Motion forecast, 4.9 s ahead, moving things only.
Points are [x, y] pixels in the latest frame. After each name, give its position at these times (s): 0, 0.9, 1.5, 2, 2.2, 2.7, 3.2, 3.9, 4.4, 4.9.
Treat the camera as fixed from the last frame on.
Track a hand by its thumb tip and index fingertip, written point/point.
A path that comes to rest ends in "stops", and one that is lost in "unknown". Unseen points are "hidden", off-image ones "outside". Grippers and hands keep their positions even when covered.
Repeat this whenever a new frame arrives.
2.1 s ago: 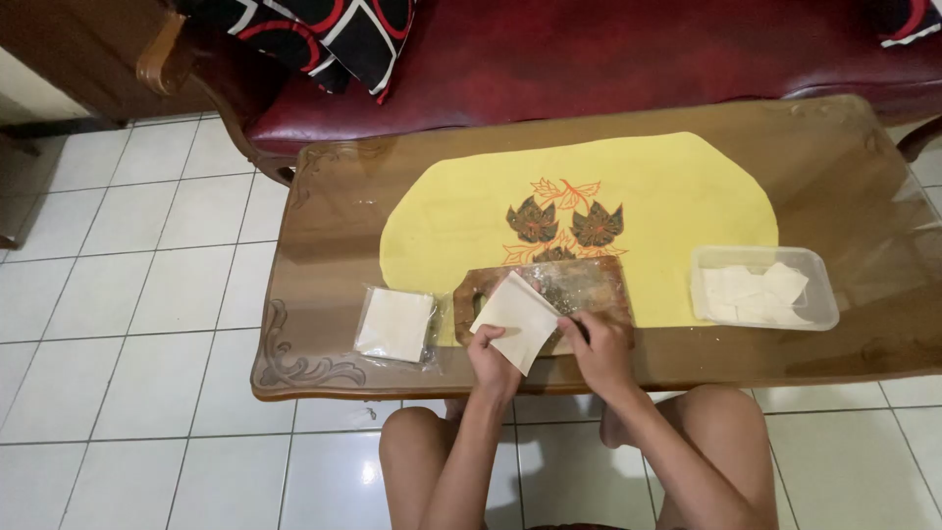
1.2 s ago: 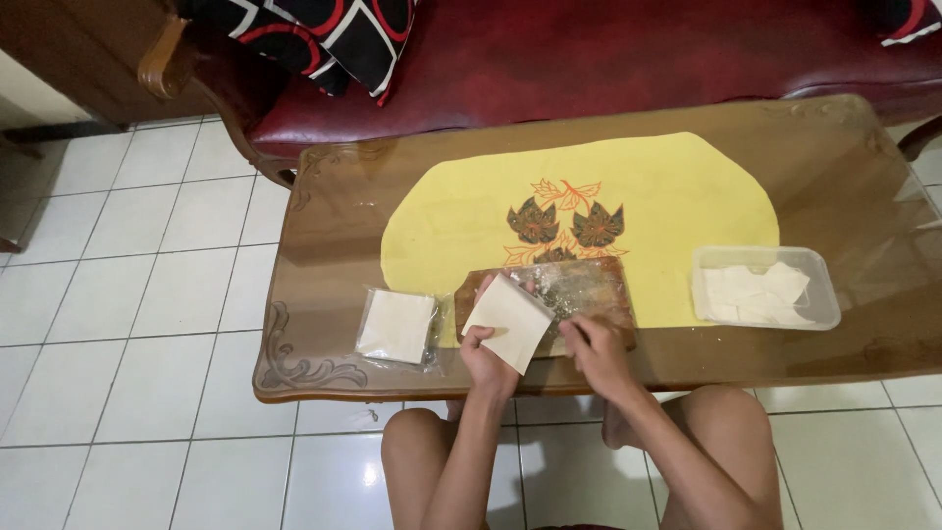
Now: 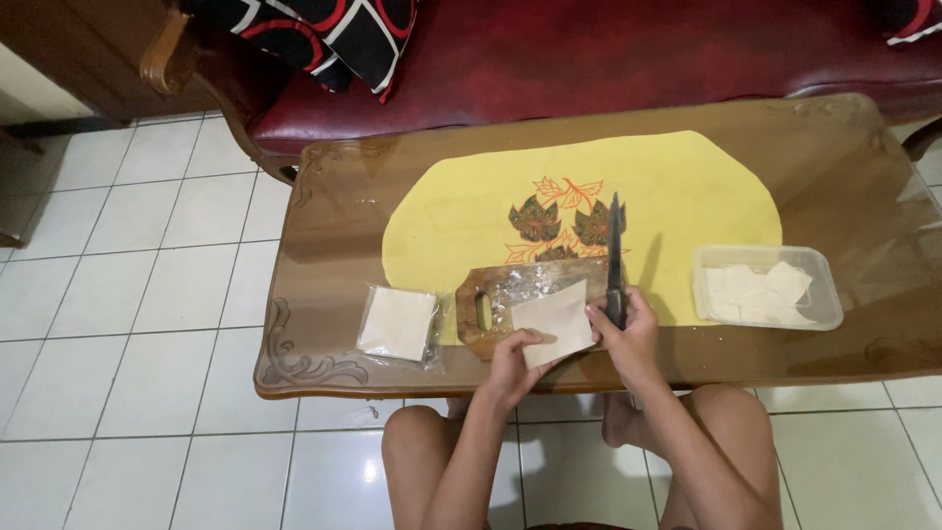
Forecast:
stack of square dough wrappers: [552, 324] [502, 305] [506, 308] [509, 309] [509, 308] [509, 307] [508, 307] [508, 307] [517, 305] [516, 306]
black-handled kitchen knife: [614, 269] [530, 317] [530, 327] [541, 310] [531, 328] [540, 312] [530, 327] [552, 305] [546, 309] [551, 297]
left hand: [533, 341]/[543, 328] [504, 324]/[511, 302] [502, 330]/[513, 311] [507, 324]/[519, 299] [506, 328]/[519, 307] [507, 326]/[521, 304] [509, 329]/[520, 308] [505, 325]/[516, 303] [515, 327]/[527, 309] [518, 326]/[532, 309]
right hand: [590, 310]/[604, 299] [550, 333]/[555, 328] [544, 338]/[550, 332] [559, 325]/[565, 322] [544, 334]/[550, 332] [557, 325]/[562, 322] [545, 337]/[551, 335] [565, 319]/[566, 320] [562, 322]/[569, 320] [567, 316]/[573, 313]

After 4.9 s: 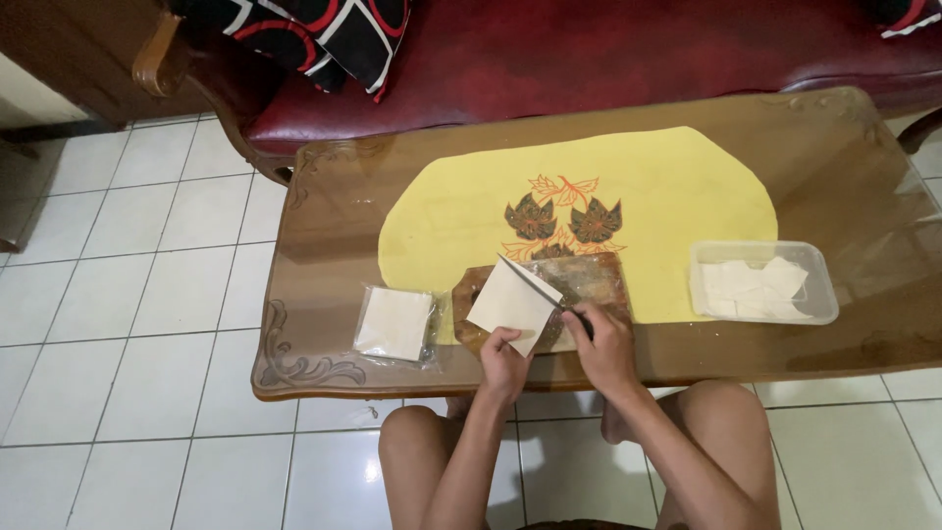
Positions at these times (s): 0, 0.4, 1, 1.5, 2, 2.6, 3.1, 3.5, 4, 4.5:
black-handled kitchen knife: [549, 297] [547, 301] [545, 300] [549, 294] [550, 297] [561, 294] [548, 312] [545, 314] [539, 314] [552, 302]
left hand: [516, 326]/[530, 310] [514, 325]/[526, 307] [513, 323]/[526, 311] [513, 326]/[527, 312] [513, 323]/[527, 309] [513, 323]/[527, 312] [501, 311]/[514, 301] [495, 315]/[507, 303] stops
right hand: [564, 317]/[571, 313] [559, 318]/[564, 314] [560, 316]/[565, 312] [564, 311]/[570, 307] [563, 312]/[569, 311] [570, 308]/[577, 307] [556, 322]/[555, 324] [556, 323]/[556, 325] [550, 323]/[553, 324] [559, 316]/[565, 314]

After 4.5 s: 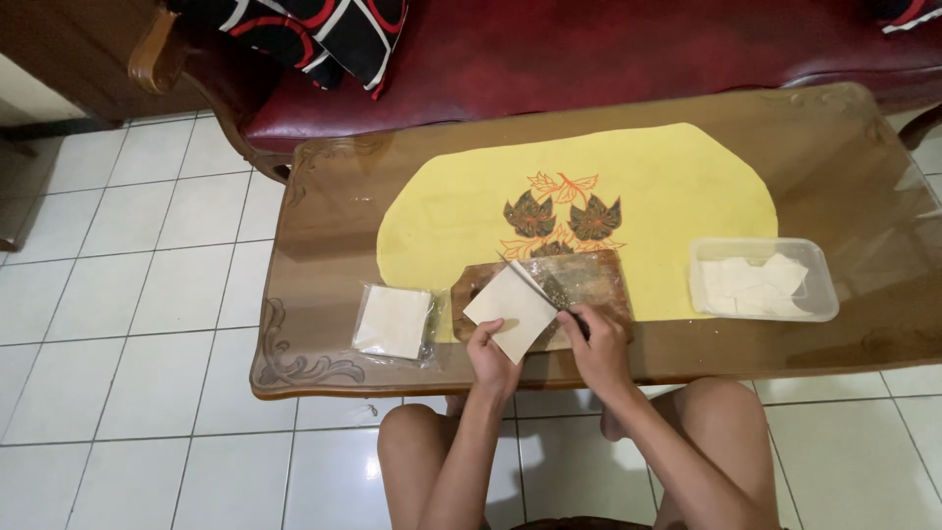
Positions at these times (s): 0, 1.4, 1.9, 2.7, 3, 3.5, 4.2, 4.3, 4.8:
stack of square dough wrappers: [511, 312] [504, 313] [502, 312] [535, 310] [553, 319] [534, 310] [510, 311] stops
black-handled kitchen knife: [551, 302] [527, 329] [540, 312] [605, 271] [637, 266] [616, 263] [558, 296] [544, 311] [529, 321]
left hand: [496, 322]/[508, 305] [481, 311]/[492, 283] [482, 319]/[493, 295] [502, 320]/[516, 298] [511, 320]/[532, 309] [527, 323]/[526, 315] [492, 313]/[505, 301] [490, 311]/[502, 298] [492, 319]/[501, 300]
right hand: [558, 316]/[564, 314] [545, 332]/[545, 343] [555, 317]/[560, 332] [569, 319]/[589, 313] [592, 305]/[612, 303] [592, 301]/[602, 302] [567, 321]/[565, 323] [557, 326]/[554, 328] [546, 332]/[552, 329]

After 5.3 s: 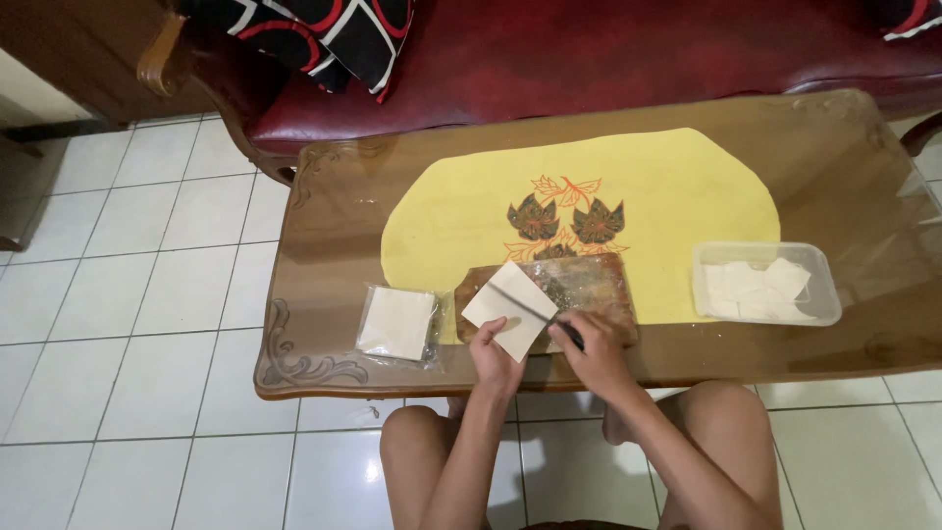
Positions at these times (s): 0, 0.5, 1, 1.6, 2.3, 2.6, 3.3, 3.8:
black-handled kitchen knife: [537, 315] [529, 327] [552, 307] [544, 317] [545, 312] [538, 322] [559, 304] [536, 324]
right hand: [552, 328]/[555, 322] [544, 340]/[547, 335] [561, 321]/[566, 320] [551, 329]/[559, 324] [556, 323]/[563, 321] [549, 330]/[555, 326] [573, 316]/[570, 318] [552, 335]/[554, 333]

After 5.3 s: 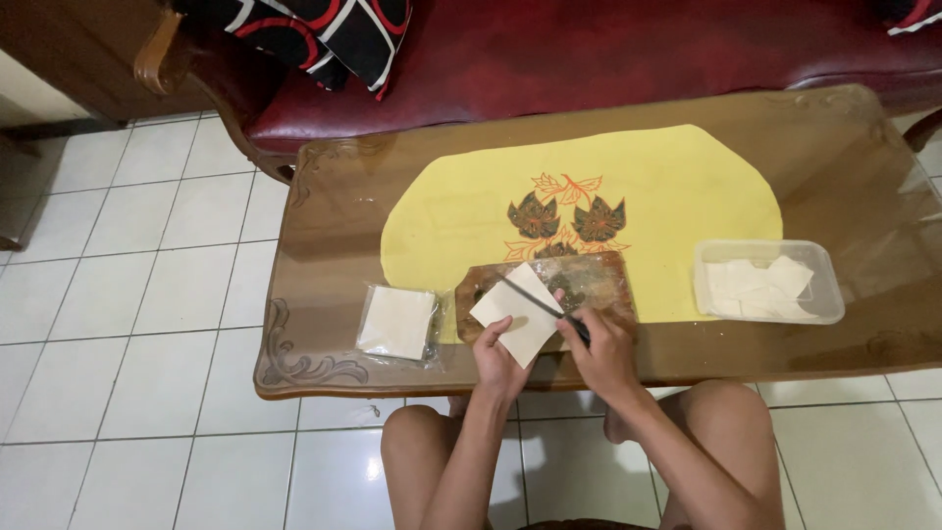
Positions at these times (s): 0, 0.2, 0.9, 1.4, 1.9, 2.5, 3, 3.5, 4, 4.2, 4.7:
stack of square dough wrappers: [518, 314] [519, 315] [516, 313] [512, 311] [504, 310] [498, 310] [498, 308] [496, 309] [499, 310] [503, 309] [509, 311]
black-handled kitchen knife: [549, 311] [553, 300] [557, 308] [537, 322] [550, 302] [537, 314] [518, 334] [536, 321] [543, 301] [526, 330] [553, 286]
left hand: [504, 315]/[523, 297] [506, 314]/[525, 295] [502, 313]/[519, 291] [499, 319]/[512, 300] [498, 304]/[506, 276] [484, 322]/[491, 294] [486, 320]/[497, 291] [485, 321]/[496, 294] [485, 324]/[497, 295] [488, 326]/[498, 300] [492, 329]/[502, 298]
right hand: [556, 324]/[569, 322] [567, 316]/[580, 316] [561, 321]/[571, 320] [551, 329]/[560, 330] [561, 319]/[571, 323] [550, 327]/[551, 333] [543, 342]/[538, 354] [551, 332]/[555, 336] [558, 324]/[564, 321] [542, 342]/[549, 337] [547, 336]/[558, 330]

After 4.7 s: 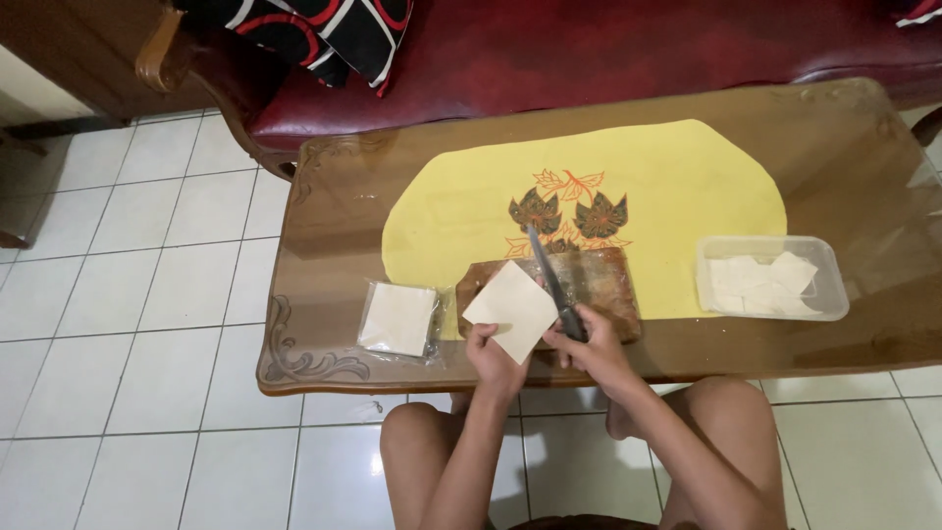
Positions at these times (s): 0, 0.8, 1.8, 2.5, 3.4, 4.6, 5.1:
stack of square dough wrappers: [511, 311] [547, 329] [500, 311] [494, 309] stops
black-handled kitchen knife: [555, 286] [600, 268] [525, 327] [532, 329] [532, 325] [532, 329] [545, 304]
left hand: [493, 328]/[504, 297] [545, 332]/[561, 329] [492, 325]/[495, 293] [485, 321]/[496, 289] [480, 321]/[490, 289] stops
right hand: [548, 335]/[559, 329] [580, 315]/[597, 301] [543, 340]/[552, 339] [543, 338]/[549, 339] [547, 334]/[546, 340] [544, 337]/[548, 347] [555, 322]/[562, 325]

